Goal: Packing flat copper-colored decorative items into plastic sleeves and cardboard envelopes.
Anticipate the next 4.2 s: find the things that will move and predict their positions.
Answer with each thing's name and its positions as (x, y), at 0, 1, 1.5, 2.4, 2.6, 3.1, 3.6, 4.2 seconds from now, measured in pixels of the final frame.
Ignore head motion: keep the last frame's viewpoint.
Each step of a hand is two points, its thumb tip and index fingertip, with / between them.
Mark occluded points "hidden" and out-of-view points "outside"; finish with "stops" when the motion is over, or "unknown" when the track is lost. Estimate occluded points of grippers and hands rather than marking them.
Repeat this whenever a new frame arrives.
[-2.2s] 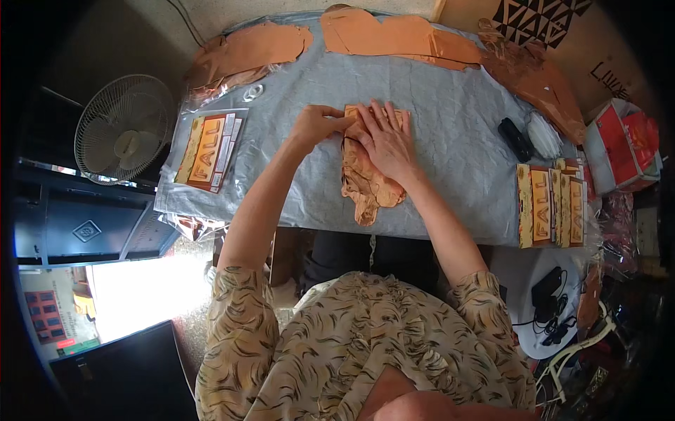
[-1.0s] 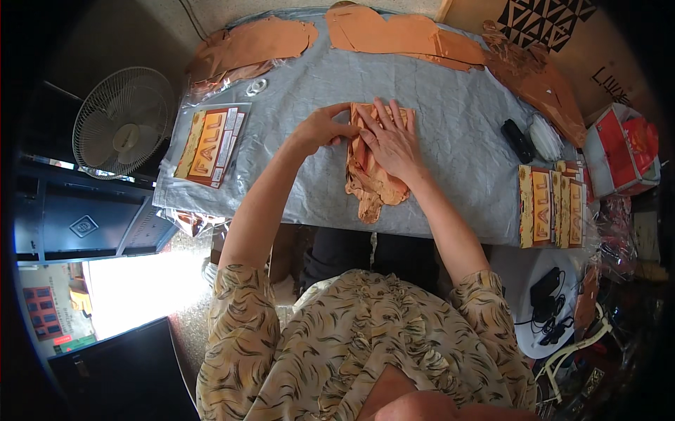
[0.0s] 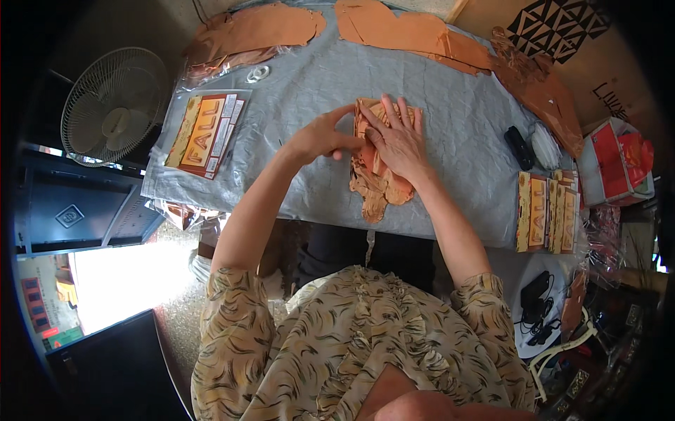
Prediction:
left hand: (363, 144)/(358, 111) (357, 131)/(359, 111) (357, 144)/(362, 128) (356, 108)/(365, 102) (356, 108)/(360, 99) (361, 114)/(347, 102) (362, 112)/(352, 104) (363, 113)/(351, 94)

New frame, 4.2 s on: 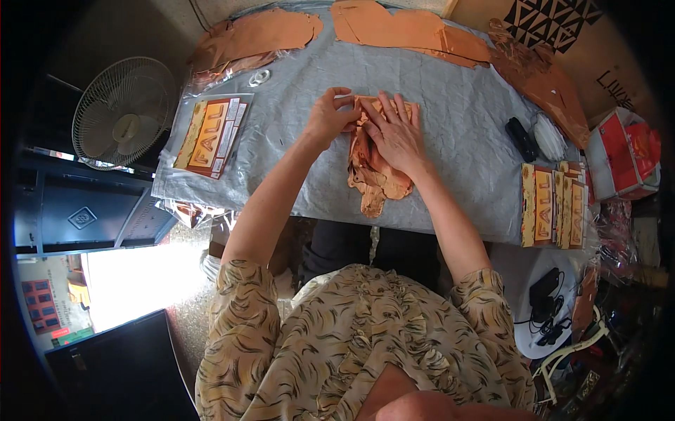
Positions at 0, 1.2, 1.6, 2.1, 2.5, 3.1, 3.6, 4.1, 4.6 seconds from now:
left hand: (362, 111)/(350, 93) (361, 131)/(334, 87) (364, 142)/(332, 98) (358, 145)/(334, 105) (335, 143)/(336, 125) (357, 159)/(360, 143) (359, 171)/(361, 157) (356, 169)/(361, 142) (356, 170)/(360, 146)

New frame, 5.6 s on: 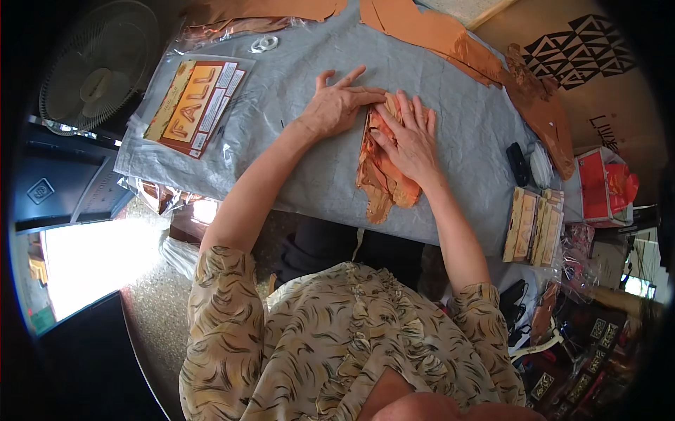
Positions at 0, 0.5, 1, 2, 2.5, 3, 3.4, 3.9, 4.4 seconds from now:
left hand: (357, 102)/(384, 95) (366, 117)/(385, 91) (364, 124)/(384, 93) (359, 171)/(385, 92) (378, 129)/(386, 87) (372, 131)/(386, 100) (370, 130)/(384, 106) (370, 130)/(384, 106) (379, 143)/(389, 105)
right hand: (374, 134)/(381, 104) (377, 132)/(381, 104) (381, 128)/(380, 103) (364, 145)/(381, 102) (360, 143)/(377, 100) (429, 115)/(426, 96) (425, 125)/(428, 109) (426, 125)/(422, 137) (421, 133)/(420, 139)

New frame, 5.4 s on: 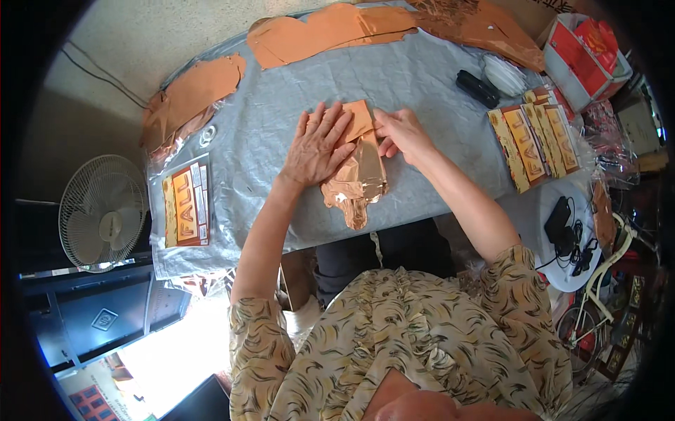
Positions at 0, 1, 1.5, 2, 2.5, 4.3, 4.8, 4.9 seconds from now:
left hand: (354, 147)/(349, 111) (358, 149)/(362, 119) (357, 150)/(361, 120) (360, 153)/(362, 124) (360, 154)/(361, 124) (319, 138)/(307, 143) (319, 138)/(314, 138) (320, 138)/(314, 131)
right hand: (370, 113)/(371, 129) (364, 130)/(369, 137) (365, 129)/(372, 135) (369, 132)/(383, 149) (389, 132)/(367, 115) unknown

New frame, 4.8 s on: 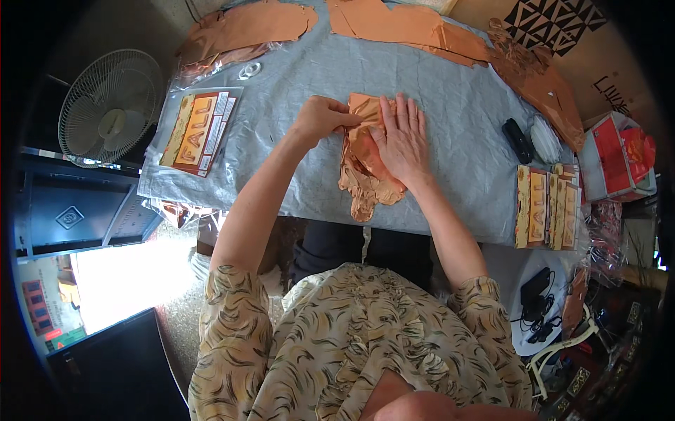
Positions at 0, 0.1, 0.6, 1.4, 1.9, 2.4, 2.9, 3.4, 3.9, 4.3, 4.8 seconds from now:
left hand: (358, 120)/(351, 117) (359, 119)/(354, 111) (359, 120)/(353, 101) (357, 128)/(353, 100) (348, 126)/(351, 107) (347, 112)/(351, 105) (346, 129)/(351, 116) (346, 154)/(354, 134) (344, 160)/(351, 144) (353, 101)/(357, 93) (346, 106)/(346, 98)
right hand: (373, 127)/(386, 95) (373, 126)/(384, 96) (368, 131)/(372, 98) (362, 137)/(357, 111) unknown

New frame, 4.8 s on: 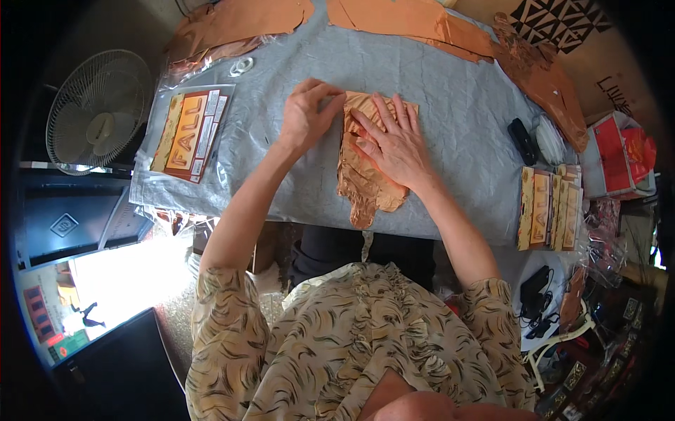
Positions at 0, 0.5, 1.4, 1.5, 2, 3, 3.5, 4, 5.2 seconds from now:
folded copper foil balloon stack: (377, 155) (374, 153) (376, 154) (375, 154) (376, 153) (376, 154) (377, 155) (377, 154) (374, 136)
left hand: (345, 103)/(345, 94) (347, 121)/(333, 119) (349, 121)/(347, 98) (350, 120)/(348, 97) (355, 136)/(343, 98) (332, 148)/(353, 135) (327, 168)/(346, 158) (339, 174)/(359, 164) (339, 170)/(345, 161)
right hand: (358, 141)/(355, 111) (355, 139)/(355, 105) (359, 138)/(353, 109) (360, 138)/(353, 110) (361, 138)/(353, 113) (355, 153)/(351, 113) (353, 173)/(350, 114) (355, 174)/(351, 114) (414, 177)/(408, 164)

